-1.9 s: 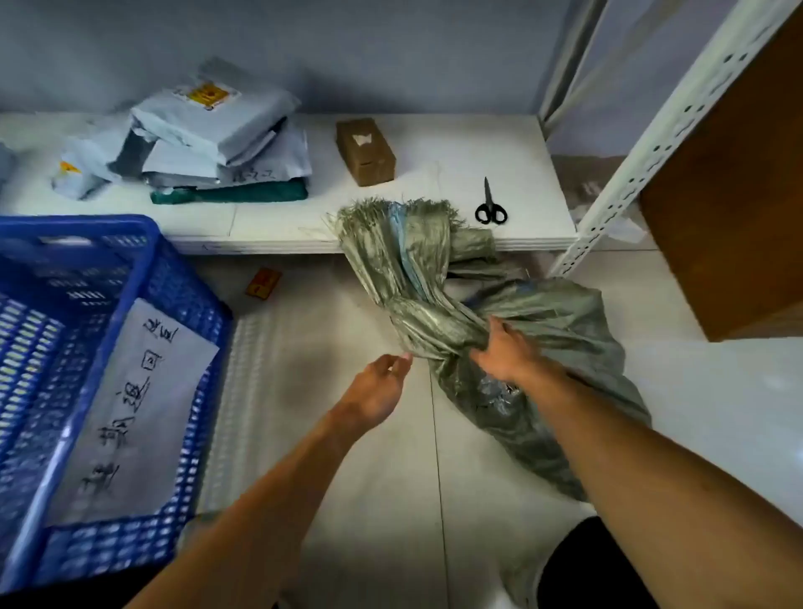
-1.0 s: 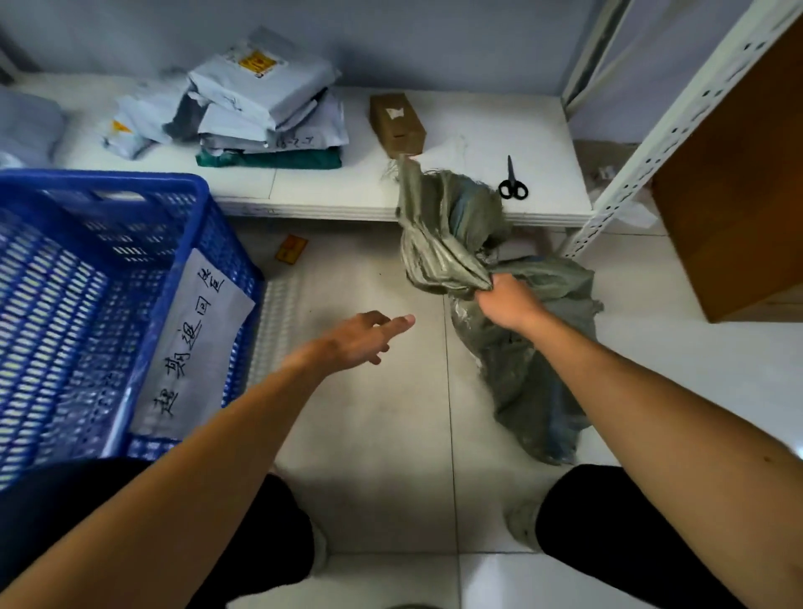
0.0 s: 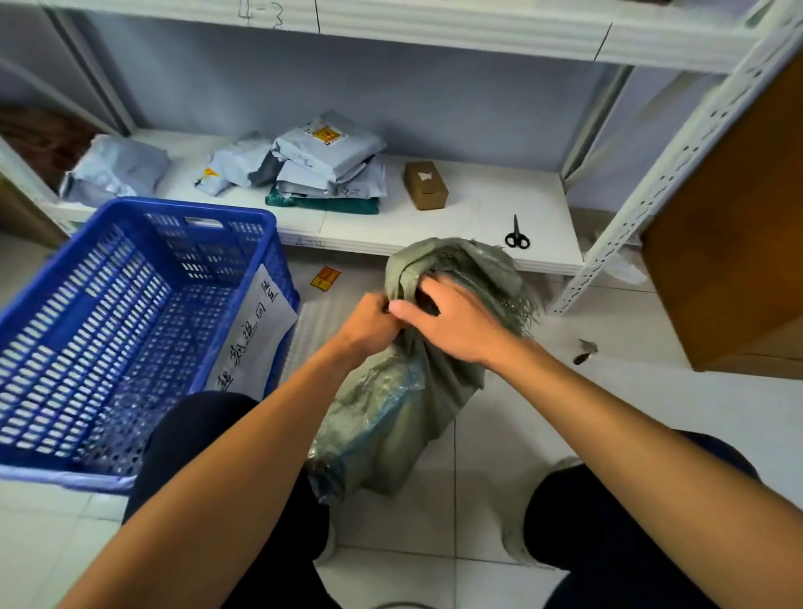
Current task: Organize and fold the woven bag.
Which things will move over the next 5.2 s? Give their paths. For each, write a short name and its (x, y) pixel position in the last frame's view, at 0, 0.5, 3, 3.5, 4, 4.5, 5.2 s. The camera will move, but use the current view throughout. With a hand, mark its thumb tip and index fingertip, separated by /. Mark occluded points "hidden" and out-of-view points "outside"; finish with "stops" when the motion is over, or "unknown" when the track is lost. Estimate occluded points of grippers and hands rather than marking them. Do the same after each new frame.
green woven bag: (414, 364) (437, 361) (388, 379) (376, 383) (351, 419) (355, 411) (455, 354)
left hand: (399, 322)/(409, 321) (402, 342)/(416, 335) (208, 183)/(205, 210) (259, 149)/(221, 192) (224, 232)/(219, 204) (197, 192)/(203, 191) (150, 150)/(145, 164)
right hand: (393, 301)/(399, 287) (493, 259)/(470, 266) (505, 246)/(433, 288) (691, 197)/(550, 250) (439, 443)/(483, 370) (396, 465)/(393, 458) outside

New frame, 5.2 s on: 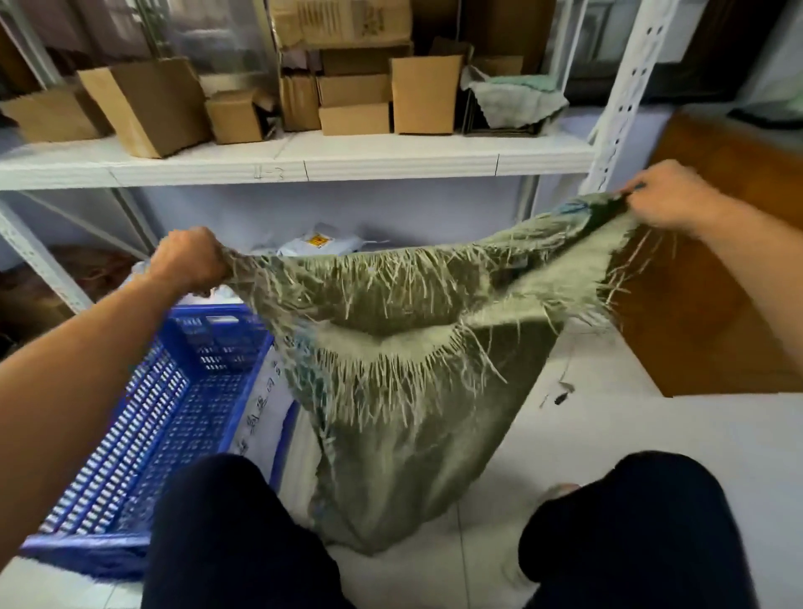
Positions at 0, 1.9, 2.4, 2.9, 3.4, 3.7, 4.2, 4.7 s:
left hand: (210, 271)/(206, 279) (207, 275)/(211, 287) (208, 311)/(211, 297) (218, 286)/(197, 306) (212, 259)/(229, 280) (219, 306)/(220, 299) (238, 301)/(241, 284) (236, 294)/(235, 294)
right hand: (639, 199)/(623, 200) (700, 220)/(650, 224) (721, 217)/(693, 226) (662, 216)/(661, 218) (614, 221)/(592, 221) (605, 251)/(612, 233) (593, 217)/(576, 208) (570, 256)/(564, 242)

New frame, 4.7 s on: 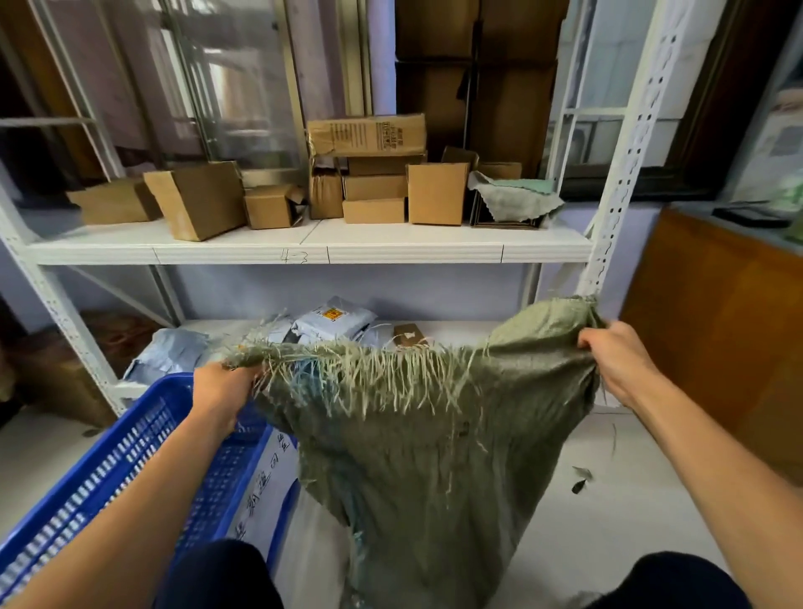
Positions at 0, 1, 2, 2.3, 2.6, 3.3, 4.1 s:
green woven bag: (420, 452) (440, 463) (428, 466) (419, 483) (421, 473) (435, 474) (434, 473)
left hand: (258, 371)/(256, 371) (267, 377)/(260, 380) (255, 362)/(254, 376) (262, 371)/(262, 379) (272, 358)/(277, 365) (297, 363)/(302, 371) (327, 371)/(334, 390)
right hand: (575, 345)/(569, 331) (606, 325)/(603, 333) (570, 349)/(585, 334) (586, 358)/(591, 343) (574, 337)/(578, 333) (567, 331)/(562, 334) (553, 352)/(544, 361)

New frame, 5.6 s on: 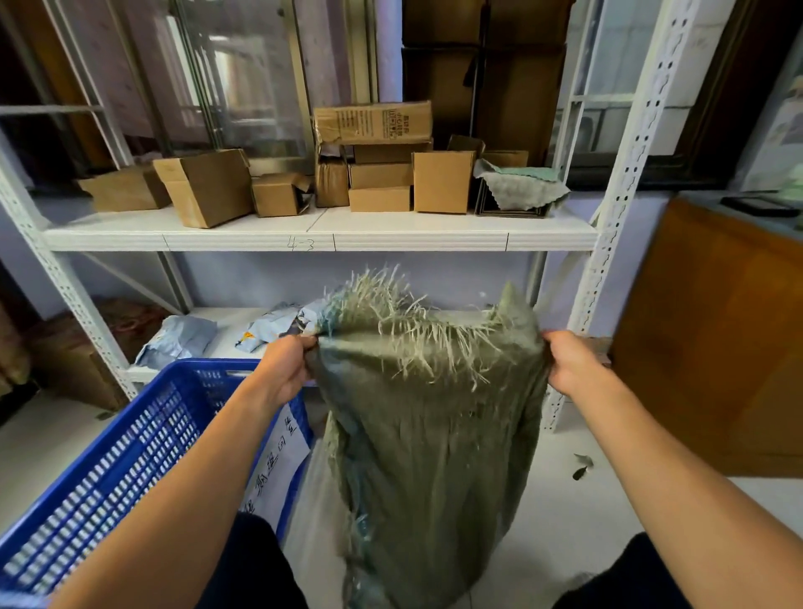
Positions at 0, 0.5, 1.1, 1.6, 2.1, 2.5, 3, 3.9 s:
green woven bag: (433, 446) (431, 460) (431, 451) (427, 450) (429, 464) (425, 462) (428, 468) (433, 459)
left hand: (314, 345)/(328, 339) (340, 370)/(333, 358) (339, 333)/(334, 354) (330, 348)/(343, 350) (350, 358)/(350, 362) (341, 355)/(356, 358) (364, 354)/(364, 357) (341, 344)/(352, 339)
right hand: (531, 335)/(521, 335) (522, 359)/(525, 349) (528, 330)/(531, 350) (524, 336)/(512, 339) (506, 360)/(492, 357) (506, 353)/(507, 353) (491, 361)/(493, 350) (497, 359)/(482, 351)

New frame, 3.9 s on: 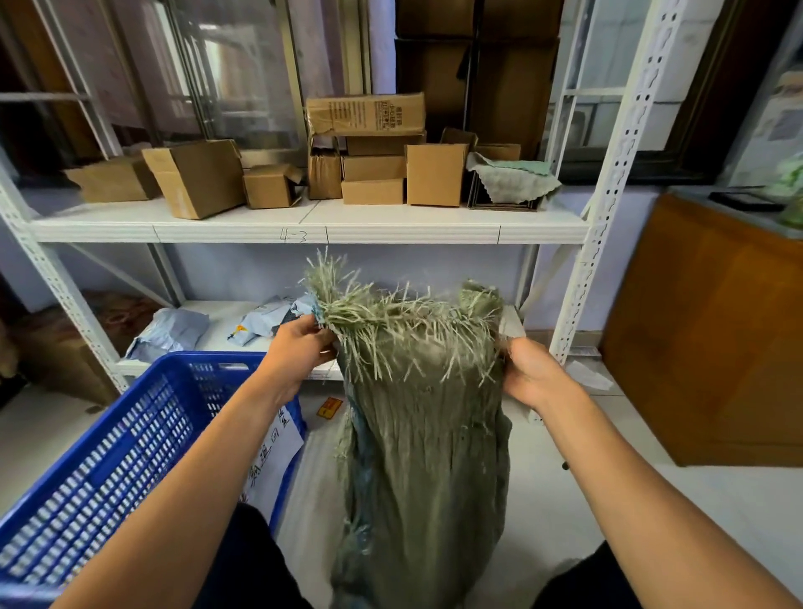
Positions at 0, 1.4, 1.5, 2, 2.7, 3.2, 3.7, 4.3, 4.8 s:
green woven bag: (424, 446) (422, 476) (423, 476) (422, 464) (417, 456) (420, 462) stops
left hand: (334, 333)/(344, 329) (380, 377)/(377, 391) (381, 377)/(378, 390) (348, 379)/(354, 377) (348, 350)/(358, 351) (371, 353)/(397, 353) (387, 368)/(395, 374) (353, 367)/(372, 358) (385, 353)/(403, 353)
right hand: (487, 349)/(473, 341) (446, 381)/(463, 396) (445, 375)/(461, 391) (462, 382)/(464, 381) (473, 361)/(467, 342) (444, 367)/(432, 372) (455, 396)/(442, 373) (458, 370)/(443, 360) (446, 375)/(426, 366)

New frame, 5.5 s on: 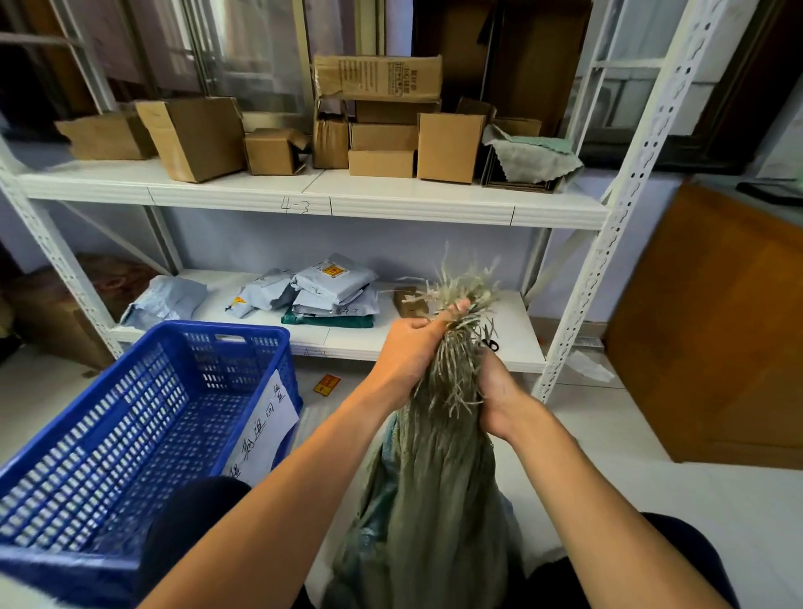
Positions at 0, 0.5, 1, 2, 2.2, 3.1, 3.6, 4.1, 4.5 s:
green woven bag: (437, 458) (423, 477) (429, 470) (442, 467) (449, 477) (447, 472) (441, 472) (433, 441) (425, 428)
left hand: (470, 306)/(456, 345) (419, 305)/(419, 325) (414, 275)/(431, 302) (406, 324)/(408, 312) (462, 457)/(406, 384) (481, 409)/(460, 443) (449, 387)/(442, 418) (461, 331)/(455, 374) (481, 353)/(471, 377)
right hand: (445, 334)/(424, 359) (419, 386)/(423, 362) (452, 358)/(440, 359) (435, 354)/(434, 356) (442, 330)/(436, 339) (415, 303)/(412, 314) (390, 328)/(402, 327) (432, 409)/(431, 375) (427, 372)/(435, 348)

